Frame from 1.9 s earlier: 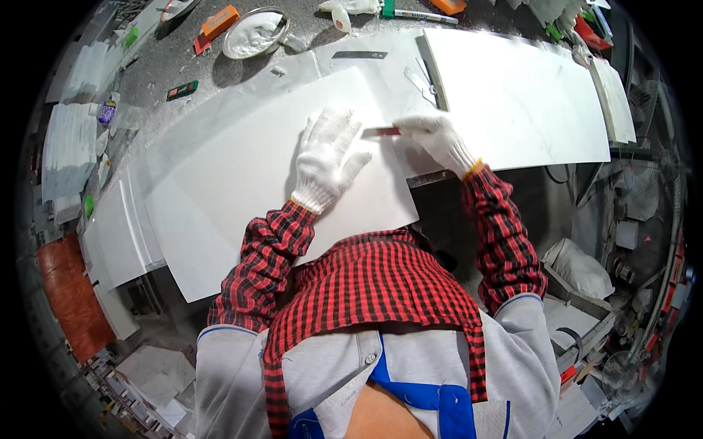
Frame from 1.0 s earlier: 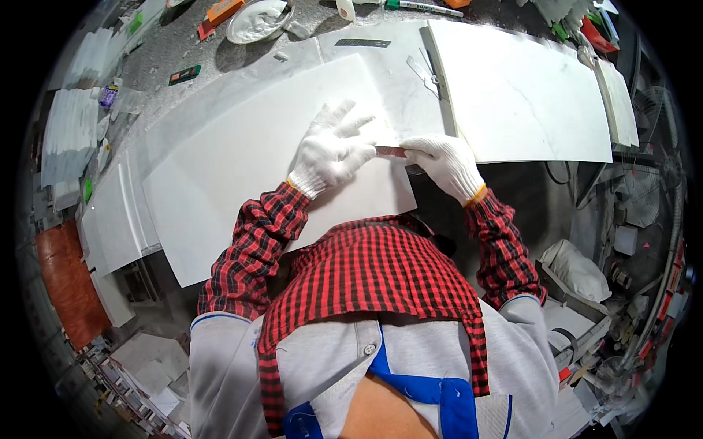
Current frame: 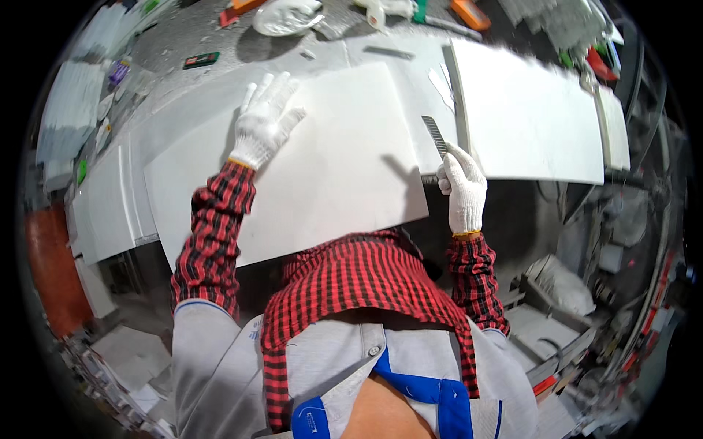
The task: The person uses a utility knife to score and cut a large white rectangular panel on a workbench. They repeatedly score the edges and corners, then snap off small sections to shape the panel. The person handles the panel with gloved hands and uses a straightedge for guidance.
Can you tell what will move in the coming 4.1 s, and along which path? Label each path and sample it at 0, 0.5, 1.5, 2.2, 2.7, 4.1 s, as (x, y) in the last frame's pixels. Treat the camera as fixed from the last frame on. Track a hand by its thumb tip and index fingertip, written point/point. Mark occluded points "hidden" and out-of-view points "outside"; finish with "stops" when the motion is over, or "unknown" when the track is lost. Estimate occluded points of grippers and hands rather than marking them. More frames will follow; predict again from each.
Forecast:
snap-off utility knife blade: (435, 136) (334, 31) (389, 84) (430, 150) (425, 151) (419, 149)
left hand: (303, 113)/(299, 89) (289, 94)/(281, 72) (281, 94)/(276, 74) (287, 91)/(280, 72) (284, 92)/(277, 72) (279, 91)/(276, 72)
right hand: (450, 157)/(446, 145) (353, 34)/(345, 31) (410, 94)/(402, 88) (442, 169)/(441, 156) (437, 175)/(440, 161) (440, 168)/(433, 156)

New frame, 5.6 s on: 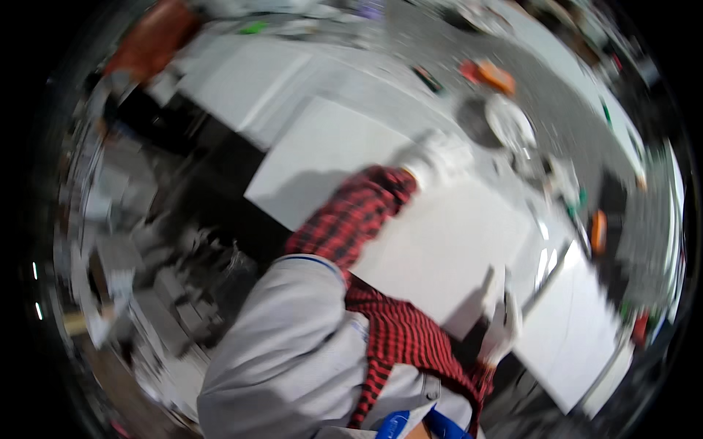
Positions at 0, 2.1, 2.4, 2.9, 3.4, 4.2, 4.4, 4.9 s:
snap-off utility knife blade: (506, 283) (503, 284) (502, 282) (499, 274) (504, 297) (503, 279) (488, 290) (556, 273)
left hand: (463, 173)/(468, 157) (453, 165)/(457, 147) (452, 164)/(457, 147) (454, 164)/(459, 147) (453, 164)/(459, 145) (453, 164)/(459, 147) (453, 166)/(459, 148) (462, 171)/(472, 153)
right hand: (501, 304)/(509, 293) (495, 303)/(508, 293) (494, 302)/(506, 292) (493, 296)/(502, 287) (497, 317)/(507, 307) (499, 303)/(507, 292) (487, 311)/(494, 301) (553, 285)/(561, 279)

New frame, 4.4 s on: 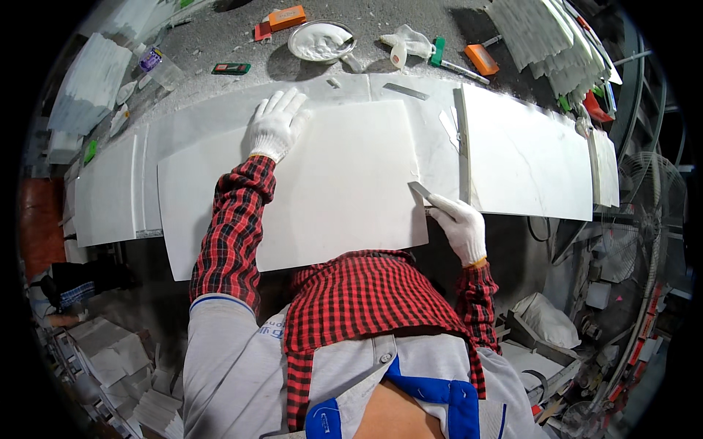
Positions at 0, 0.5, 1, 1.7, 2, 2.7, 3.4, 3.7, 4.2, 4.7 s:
snap-off utility knife blade: (422, 191) (476, 130) stops
small translucent glue bottle: (398, 55) (398, 55) (398, 55) (390, 50) (390, 62) (388, 193) (396, 191) stops
left hand: (306, 113)/(302, 95) (316, 111)/(314, 90) (374, 88)/(366, 67) (391, 65)/(384, 45) (387, 70)/(380, 57) (378, 197)/(370, 184) (384, 194)/(372, 184) stops
right hand: (436, 210)/(435, 196) (481, 142)/(486, 132) (482, 141)/(486, 135) (484, 143)/(486, 138) (483, 142)/(486, 135) (480, 140)/(484, 135) stops

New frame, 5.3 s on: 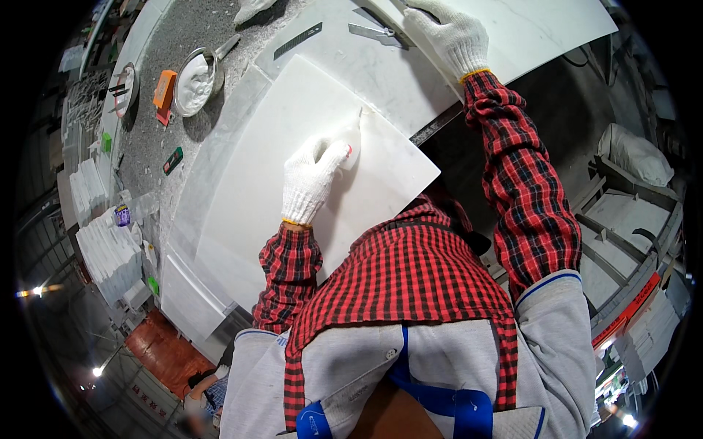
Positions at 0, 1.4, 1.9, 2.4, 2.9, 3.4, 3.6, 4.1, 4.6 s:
snap-off utility knife blade: hidden (399, 1) (399, 0) outside (397, 1) (341, 19) (319, 30) (225, 59) (233, 55)
small translucent glue bottle: (347, 145) (258, 82) (247, 9) (255, 11) (256, 21) stops
left hand: (344, 145)/(341, 143) (267, 88)/(263, 77) (264, 14)/(246, 17) (269, 17)/(249, 21) (264, 36)/(232, 33) (298, 106)/(269, 88) (292, 110)/(267, 94) (291, 105)/(271, 93) (297, 97)/(273, 88)
right hand: (408, 18)/outside (412, 15)/(414, 3) (413, 15)/(415, 6) (415, 14)/(416, 4) (411, 14)/(413, 4) (423, 10)/outside (329, 36)/(327, 24) (233, 62)/(232, 51) (247, 55)/(244, 46)

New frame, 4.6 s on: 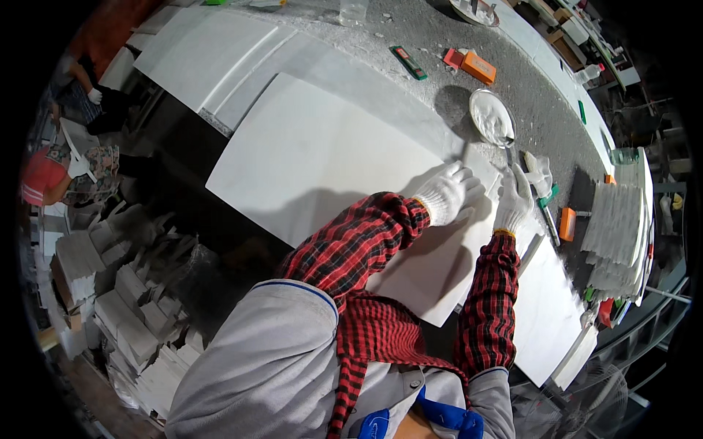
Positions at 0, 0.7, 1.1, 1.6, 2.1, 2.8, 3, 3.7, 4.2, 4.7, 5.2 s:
snap-off utility knife blade: (510, 157) (499, 263) (476, 281) (480, 281) (530, 276) (529, 276) (528, 275) (528, 277) (527, 283) (521, 197) (502, 203)
left hand: (473, 212)/(478, 188) (469, 207)/(480, 186) (466, 204)/(477, 183) (466, 204)/(477, 181) (453, 267)/(476, 247) (443, 294)/(466, 279) (452, 283)/(473, 269) (450, 274)/(467, 253) (467, 183)/(472, 184) (457, 210)/(483, 240) (465, 226)/(482, 251)
right hand: (509, 173)/(513, 165) (489, 281)/(498, 274) (466, 299)/(479, 293) (468, 298)/(481, 293) (519, 289)/(526, 285) (519, 289)/(526, 285) (519, 288)/(526, 285) (520, 289)/(526, 286) (521, 290)/(527, 285) (511, 213)/(516, 203) (501, 230)/(508, 215)

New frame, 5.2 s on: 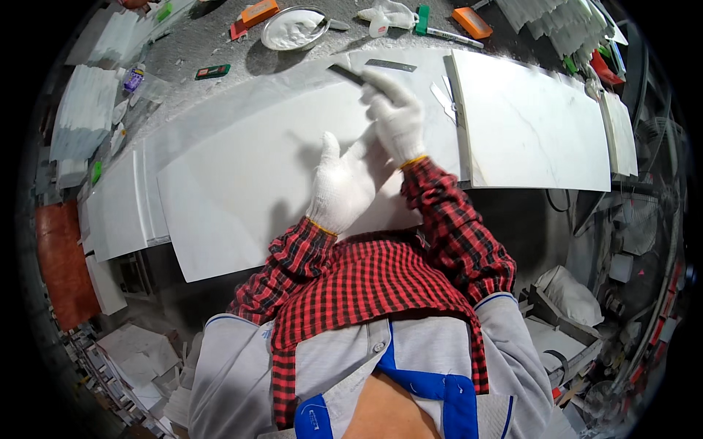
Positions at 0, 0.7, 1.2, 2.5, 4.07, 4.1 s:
snap-off utility knife blade: (346, 75) (397, 124) (402, 127) (399, 159) (408, 139) (408, 140)
left hand: (325, 128)/(382, 125) (384, 156)/(384, 121) (384, 148)/(392, 130) (385, 160)/(387, 136) (387, 157)/(396, 140) (387, 157)/(396, 140)
right hand: (371, 93)/(367, 75) (413, 120)/(409, 117) (412, 125)/(411, 123) (417, 171)/(418, 160) (420, 138)/(416, 136) (420, 139)/(416, 137)

